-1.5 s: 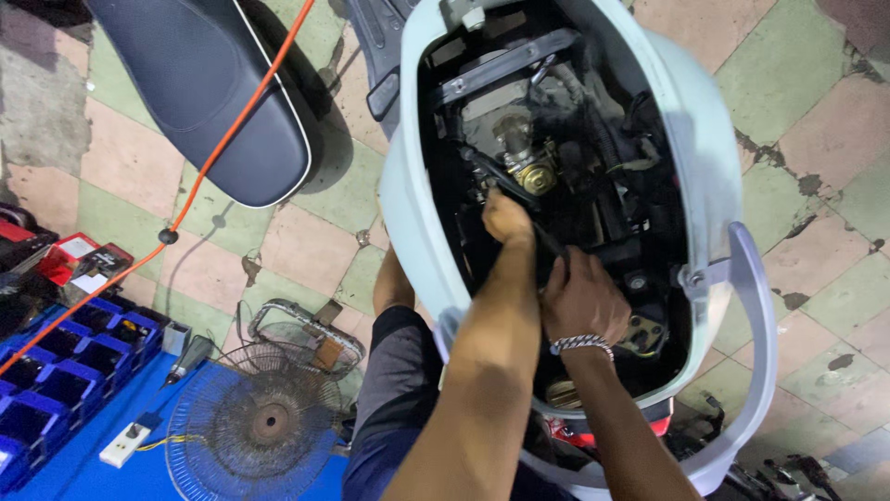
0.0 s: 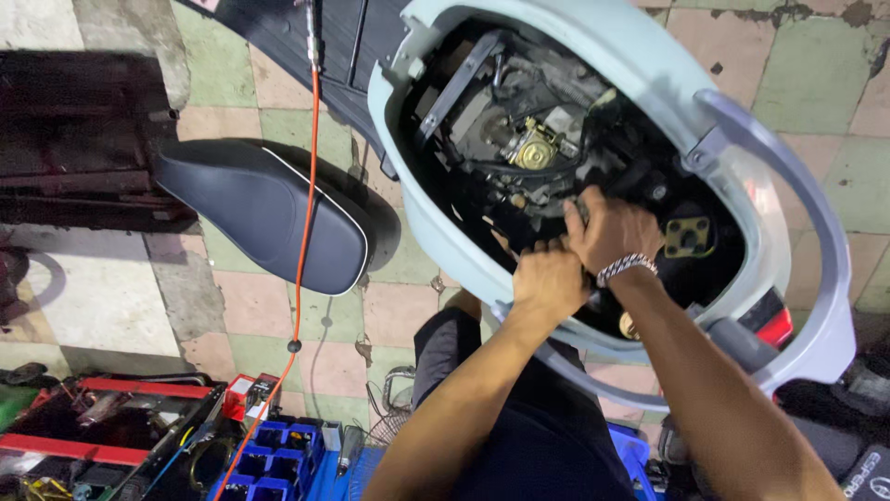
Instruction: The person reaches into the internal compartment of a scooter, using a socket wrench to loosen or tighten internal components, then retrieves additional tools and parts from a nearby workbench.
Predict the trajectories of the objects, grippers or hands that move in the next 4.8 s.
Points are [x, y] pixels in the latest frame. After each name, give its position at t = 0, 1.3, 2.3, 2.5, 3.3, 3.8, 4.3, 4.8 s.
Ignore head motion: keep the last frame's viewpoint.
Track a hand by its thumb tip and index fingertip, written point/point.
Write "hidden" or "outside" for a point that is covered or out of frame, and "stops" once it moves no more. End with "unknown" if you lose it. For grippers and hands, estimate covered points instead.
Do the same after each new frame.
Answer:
left hand: [581, 279]/[563, 242] [377, 73]/[363, 71] [528, 64]/[530, 48] stops
right hand: [566, 205]/[588, 209] [505, 172]/[541, 159] [534, 156]/[557, 143] stops

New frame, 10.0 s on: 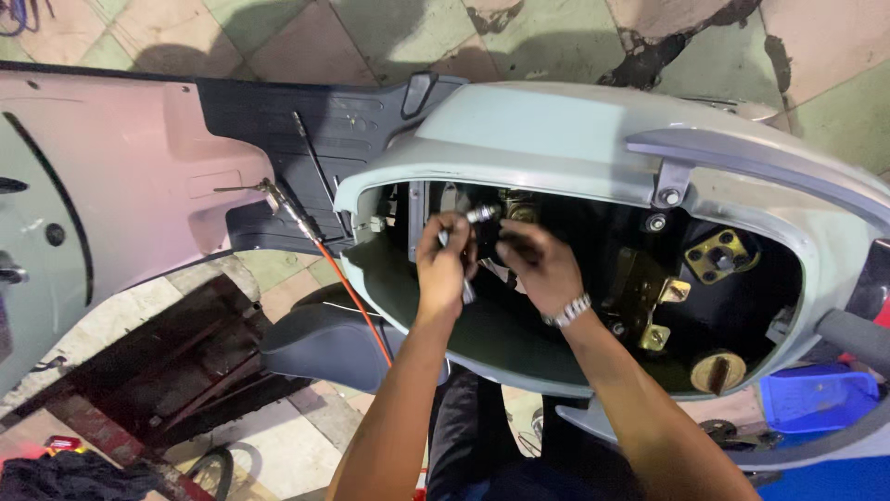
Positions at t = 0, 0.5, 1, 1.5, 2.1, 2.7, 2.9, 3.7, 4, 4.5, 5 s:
silver tubular socket wrench: [458, 270] [438, 369] [405, 372] [348, 368] [332, 185] [336, 191] stops
spark plug: [481, 214] [482, 271] [472, 273] [417, 308] [377, 235] [345, 176] stops
left hand: [463, 219]/[463, 224] [433, 299]/[446, 295] [405, 309]/[421, 300] [335, 299]/[354, 310] [339, 183]/[329, 178] [482, 200]/[469, 177] [473, 161]/[472, 149] [491, 151]/[481, 134] [492, 151]/[480, 133] stops
right hand: [501, 250]/[509, 227] [458, 310]/[459, 284] [418, 318]/[428, 291] [357, 335]/[356, 316] [356, 314]/[363, 283] [392, 336]/[401, 325] [409, 353]/[418, 332] [427, 335]/[431, 308] [436, 316]/[440, 294] [443, 307]/[448, 287] [443, 300]/[447, 280]

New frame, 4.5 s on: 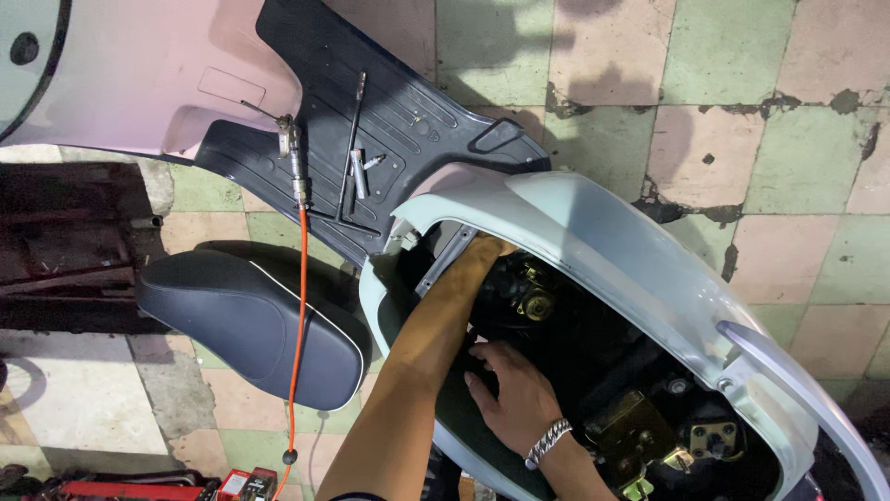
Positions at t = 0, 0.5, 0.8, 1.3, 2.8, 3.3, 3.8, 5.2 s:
left hand: [537, 226]/[531, 203] [538, 223]/[532, 200] [537, 223]/[531, 200] [531, 232]/[522, 207] [534, 195]/[520, 169] [532, 199]/[516, 172] [533, 216]/[518, 186] [368, 166]/[363, 152]
right hand: [468, 378]/[474, 356] [474, 372]/[479, 350] [482, 370]/[486, 351] [417, 302]/[414, 283] unknown

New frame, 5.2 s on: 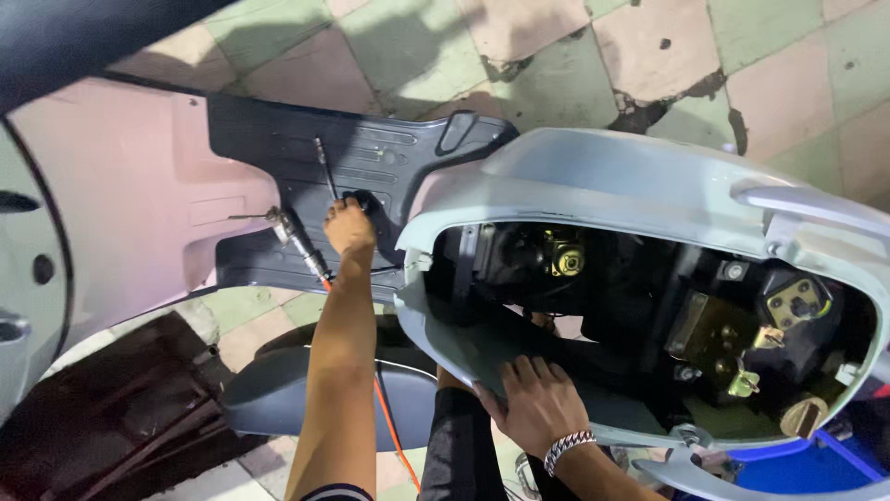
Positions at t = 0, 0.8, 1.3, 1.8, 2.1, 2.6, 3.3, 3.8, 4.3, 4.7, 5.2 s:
spark plug: hidden [542, 273] hidden hidden hidden [397, 214] hidden hidden hidden hidden hidden
left hand: [361, 216]/[351, 205] [540, 279]/[538, 264] [509, 210]/[509, 200] [355, 240]/[354, 236] [366, 216]/[352, 215] [418, 255]/[414, 247] [563, 274]/[559, 266] [511, 220]/[523, 202] [527, 215]/[525, 211] [581, 214]/[567, 198] [590, 189]/[598, 202]
right hand: [479, 387]/[507, 370] [487, 392]/[515, 379] [495, 394]/[509, 377] [492, 390]/[512, 373] [482, 388]/[514, 385] [483, 386]/[515, 380] [489, 396]/[507, 382] [485, 392]/[507, 385] [493, 397]/[502, 380] [484, 395]/[482, 370] [553, 420]/[548, 376]

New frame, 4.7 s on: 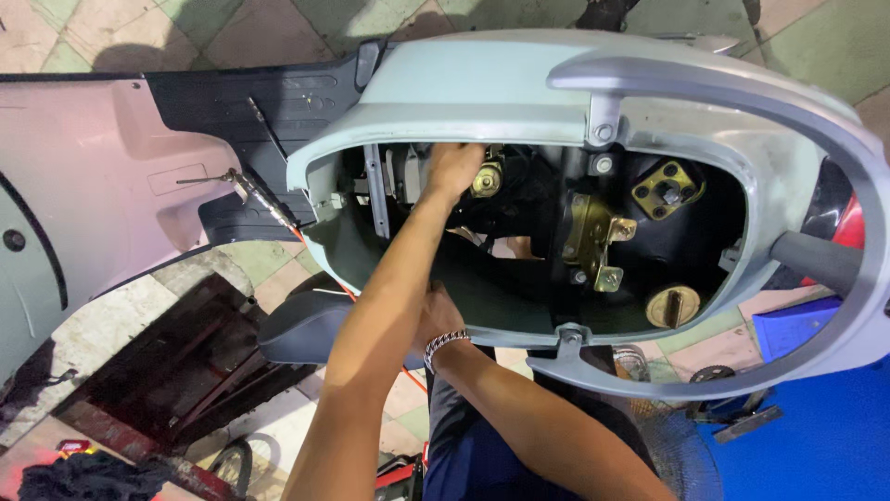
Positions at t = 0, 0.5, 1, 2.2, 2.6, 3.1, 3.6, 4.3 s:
black rubber hose: hidden hidden hidden [493, 206] [488, 242] [481, 241] [467, 236] [449, 220]
left hand: [479, 129]/[469, 115] [481, 100]/[495, 113] [488, 94]/[495, 104] [452, 149]/[467, 154] [446, 197]/[441, 201] [463, 206]/[459, 191] [434, 198]/[433, 197] [433, 213]/[432, 214]
right hand: [396, 314]/[398, 293] [433, 328]/[437, 291] [458, 298]/[470, 284] [485, 219]/[487, 206] [494, 249]/[498, 243] [497, 253]/[484, 249] [471, 238]/[468, 239] [467, 228]/[456, 215]

